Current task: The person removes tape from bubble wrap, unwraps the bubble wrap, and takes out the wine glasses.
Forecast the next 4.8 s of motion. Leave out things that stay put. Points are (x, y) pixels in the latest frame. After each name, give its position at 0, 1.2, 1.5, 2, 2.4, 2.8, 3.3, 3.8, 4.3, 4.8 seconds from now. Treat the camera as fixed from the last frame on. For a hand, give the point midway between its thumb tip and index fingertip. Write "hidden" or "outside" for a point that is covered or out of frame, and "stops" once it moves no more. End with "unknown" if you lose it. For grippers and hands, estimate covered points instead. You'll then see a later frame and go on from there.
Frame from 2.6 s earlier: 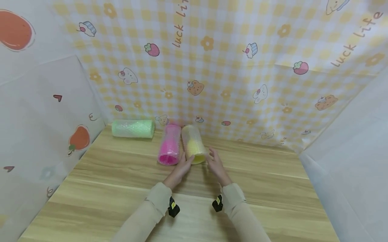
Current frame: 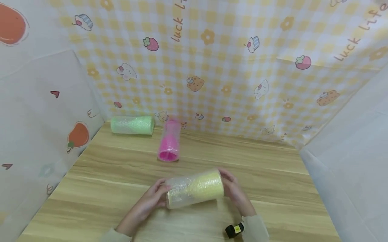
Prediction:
yellow plastic wine glass: (200, 188) (194, 190) (190, 194) (194, 197) (197, 198) (192, 201) (194, 201) stops
clear bubble wrap sheet: (195, 189) (195, 196) (190, 201) (193, 205) (197, 206) (191, 209) (193, 209) stops
left hand: (167, 183) (185, 211) (174, 193) (187, 191) (196, 193) (196, 194) (196, 191) (201, 194) stops
right hand: (215, 174) (198, 195) (197, 197) (202, 193) (204, 195) (200, 196) (196, 197) (197, 198) stops

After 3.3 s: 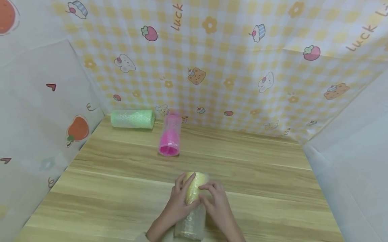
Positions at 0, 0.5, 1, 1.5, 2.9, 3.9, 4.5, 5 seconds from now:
strip of clear tape: hidden hidden hidden hidden (196, 190) (201, 190) (211, 190) (218, 191)
right hand: (197, 194) (198, 195) (197, 195) (199, 196) (192, 193) (199, 194) (210, 192) (218, 194)

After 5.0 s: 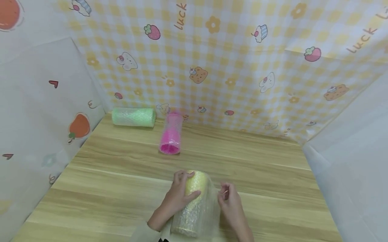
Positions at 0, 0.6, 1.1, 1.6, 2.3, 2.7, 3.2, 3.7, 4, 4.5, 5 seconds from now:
strip of clear tape: (218, 190) hidden hidden (206, 173) (214, 174) (220, 171) hidden hidden hidden hidden hidden
right hand: (218, 193) (221, 199) (216, 189) (204, 173) (214, 176) (219, 174) (219, 172) (218, 173) (212, 185) (206, 199) (205, 197)

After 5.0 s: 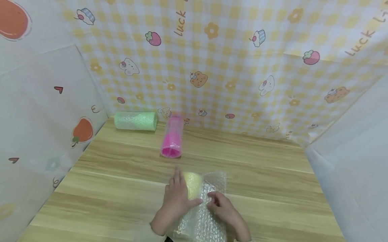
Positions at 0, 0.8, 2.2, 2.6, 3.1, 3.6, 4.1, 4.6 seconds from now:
yellow plastic wine glass: (189, 196) (180, 194) (156, 196) (162, 198) (166, 198) (170, 200) stops
clear bubble wrap sheet: (199, 208) (191, 207) (176, 209) (181, 209) (186, 209) (184, 208) (186, 202) (186, 202)
left hand: (189, 186) (179, 177) (136, 187) (140, 188) (153, 181) (151, 179) (154, 181) (153, 185)
right hand: (206, 200) (205, 199) (208, 194) (212, 194) (215, 196) stops

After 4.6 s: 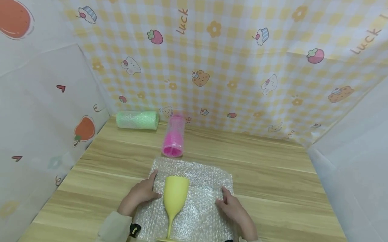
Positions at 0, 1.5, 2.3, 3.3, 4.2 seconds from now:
yellow plastic wine glass: (174, 202) (169, 197) (239, 155) (237, 146) (236, 134)
right hand: (217, 195) (159, 236) (217, 170) (231, 162) (221, 171)

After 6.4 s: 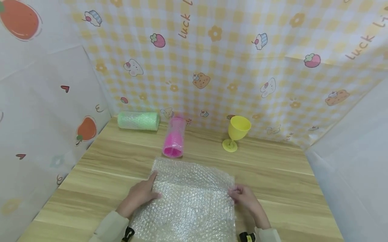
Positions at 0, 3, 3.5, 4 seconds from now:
clear bubble wrap sheet: (188, 202) (273, 181) stops
left hand: (155, 184) (245, 190) (244, 190) (217, 198)
right hand: (227, 195) (289, 227) (293, 226) unknown

